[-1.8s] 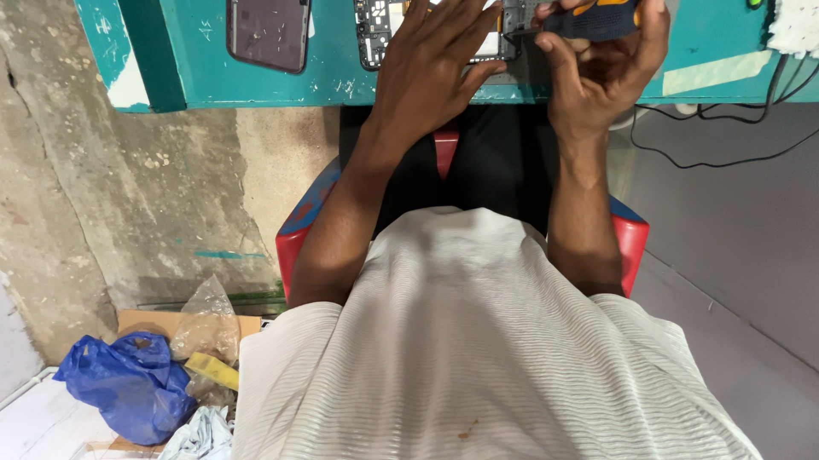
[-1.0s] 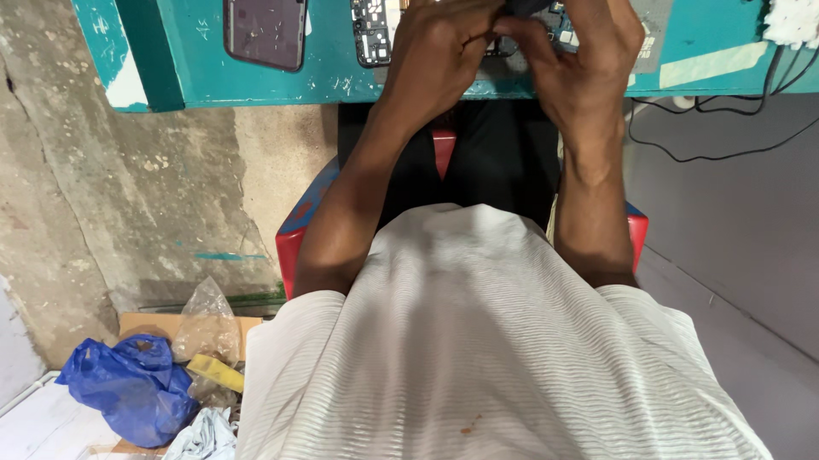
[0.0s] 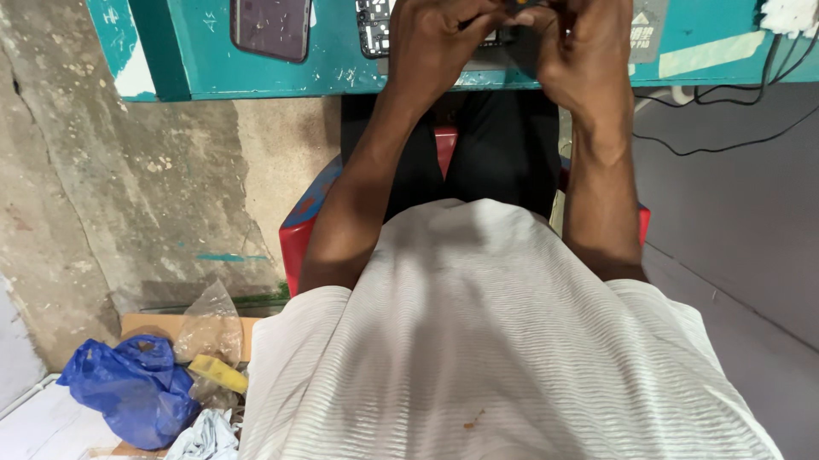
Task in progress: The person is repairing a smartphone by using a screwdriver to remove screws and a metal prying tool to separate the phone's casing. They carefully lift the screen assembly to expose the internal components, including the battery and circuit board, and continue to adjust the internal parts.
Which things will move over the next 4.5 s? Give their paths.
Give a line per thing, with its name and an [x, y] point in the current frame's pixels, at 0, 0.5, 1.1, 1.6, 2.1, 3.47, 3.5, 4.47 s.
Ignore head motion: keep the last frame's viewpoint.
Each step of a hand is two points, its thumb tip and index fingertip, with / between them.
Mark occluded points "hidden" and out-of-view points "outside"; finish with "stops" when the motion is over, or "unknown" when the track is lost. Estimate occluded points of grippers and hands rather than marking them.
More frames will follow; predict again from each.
dark blue and orange screwdriver: [522, 3] hidden hidden hidden hidden [517, 1] [519, 0] outside
left hand: [505, 12]/[504, 6] [512, 5]/[494, 17] [505, 7]/[500, 5] [508, 6]/[499, 3] [511, 10]/[504, 4] [499, 39]/[496, 15] [497, 42]/[494, 15] [495, 42]/[487, 32]
right hand: [548, 6]/[541, 2] outside outside outside outside [526, 14]/outside [516, 21]/outside [510, 23]/outside

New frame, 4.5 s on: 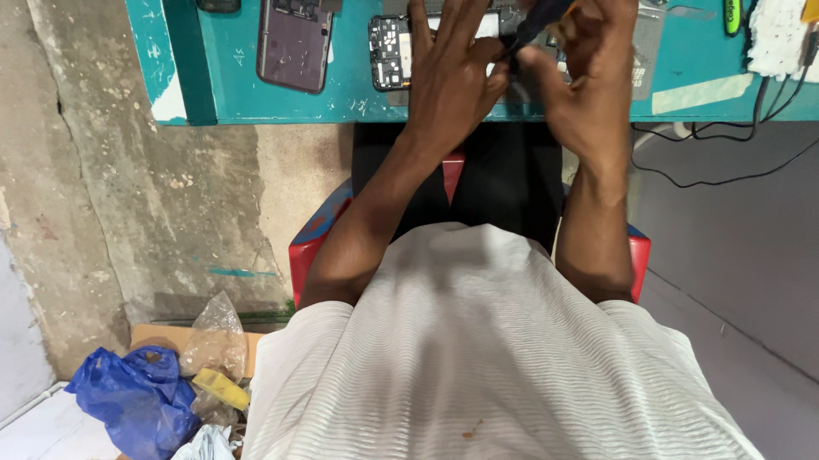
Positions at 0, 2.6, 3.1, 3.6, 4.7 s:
left hand: [501, 68]/[494, 58] [431, 18]/[432, 21] [509, 27]/[500, 42] [519, 24]/[507, 40] [512, 30]/[508, 38]

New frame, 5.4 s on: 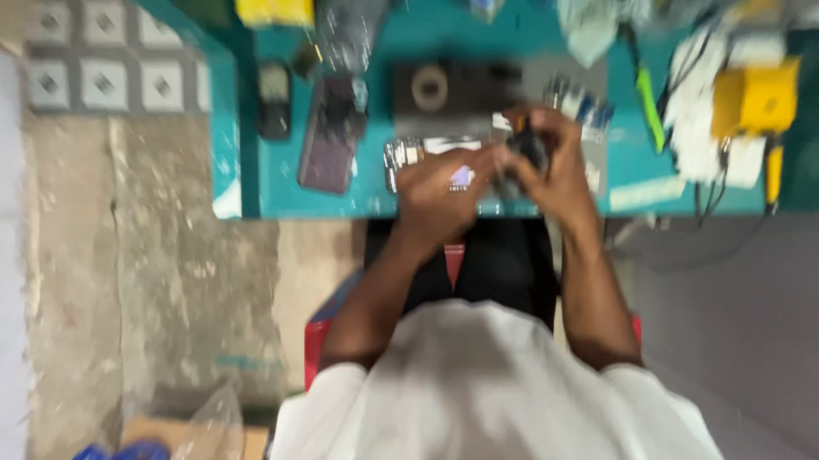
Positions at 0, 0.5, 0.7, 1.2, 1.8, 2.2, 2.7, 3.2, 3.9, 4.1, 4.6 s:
dark blue and orange screwdriver: [526, 143] [521, 140] [524, 135] [534, 141] [525, 128] [521, 119] [520, 134] [507, 146] [507, 135] [504, 144] [514, 133]
left hand: [498, 162]/[506, 156] outside outside [492, 451]/[504, 421] [394, 287]/[395, 264] [430, 261]/[436, 248] [454, 247]/[457, 236] [447, 194]/[454, 174] [486, 167]/[488, 160] [483, 167]/[487, 160] [492, 167]/[492, 156]
right hand: [506, 155]/[540, 122] [505, 159]/[530, 126] [512, 153]/[532, 121] [518, 154]/[552, 129] [516, 145]/[535, 107] [517, 140]/[522, 97] [516, 149]/[526, 107] [497, 163]/[523, 122] [500, 156]/[524, 117] [489, 161]/[521, 120] [495, 154]/[527, 119]

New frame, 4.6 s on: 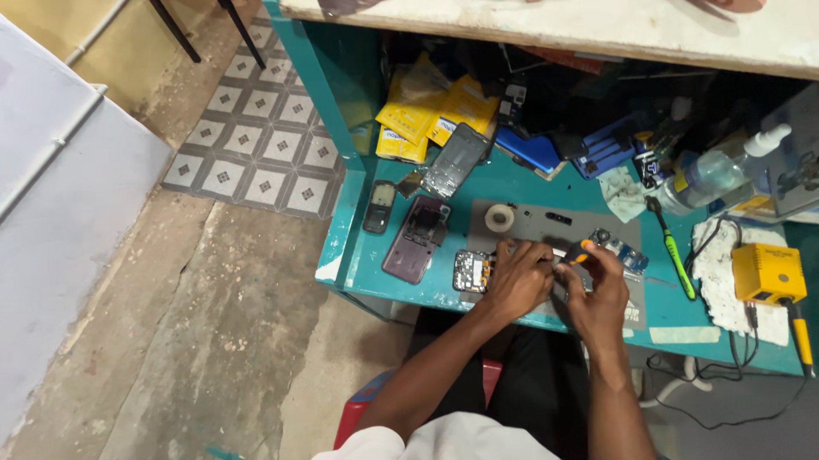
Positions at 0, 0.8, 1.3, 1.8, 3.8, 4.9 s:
dark blue and orange screwdriver: [577, 254] [608, 256] [618, 270] [616, 267] hidden [549, 235]
left hand: [550, 281]/[552, 272] [537, 265]/[533, 264] [481, 227]/[480, 226] [481, 230]/[485, 227] [528, 255]/[525, 254] [533, 251]/[538, 249]
right hand: [558, 269]/[590, 245] [578, 260]/[635, 255] [588, 270]/[654, 273] [584, 270]/[653, 272] [548, 243]/[552, 245] [550, 249]/[558, 218]

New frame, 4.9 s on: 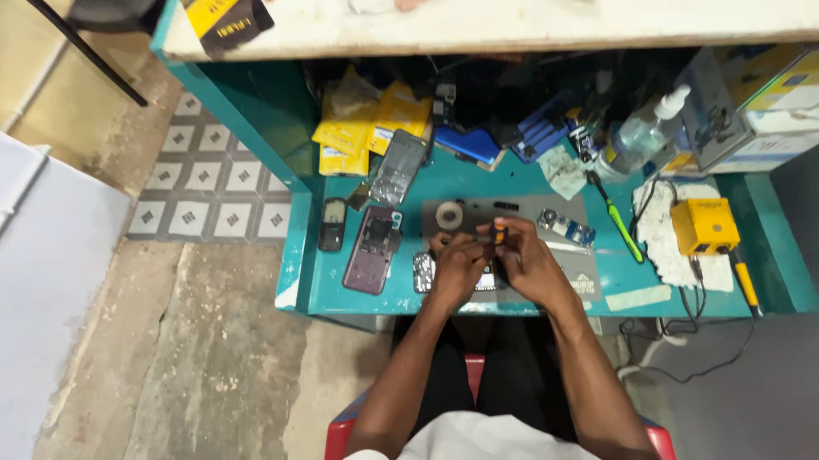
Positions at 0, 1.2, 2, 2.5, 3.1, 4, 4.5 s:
dark blue and orange screwdriver: [498, 238] [495, 255] [500, 253] [505, 248] [503, 240] [504, 247] [508, 250]
right hand: [502, 251]/[501, 220] [509, 268]/[496, 240] [495, 260]/[503, 236] [495, 260]/[511, 232] [497, 254]/[508, 225] [503, 254]/[514, 230] [502, 259]/[518, 236]

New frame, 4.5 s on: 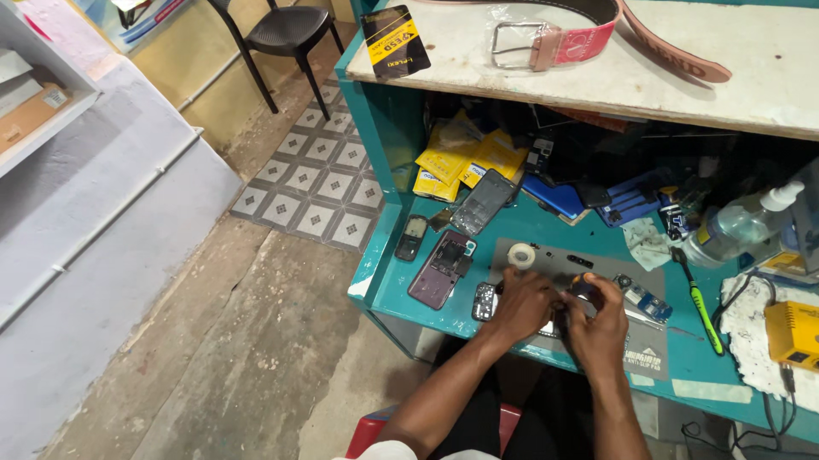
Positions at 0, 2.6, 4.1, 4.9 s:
left hand: [553, 305]/[559, 302] [564, 330]/[558, 295] [560, 311]/[553, 315] [562, 309]/[547, 315]
right hand: [571, 297]/[594, 277] [593, 316]/[636, 316] [600, 315]/[606, 337] [610, 324]/[605, 336]

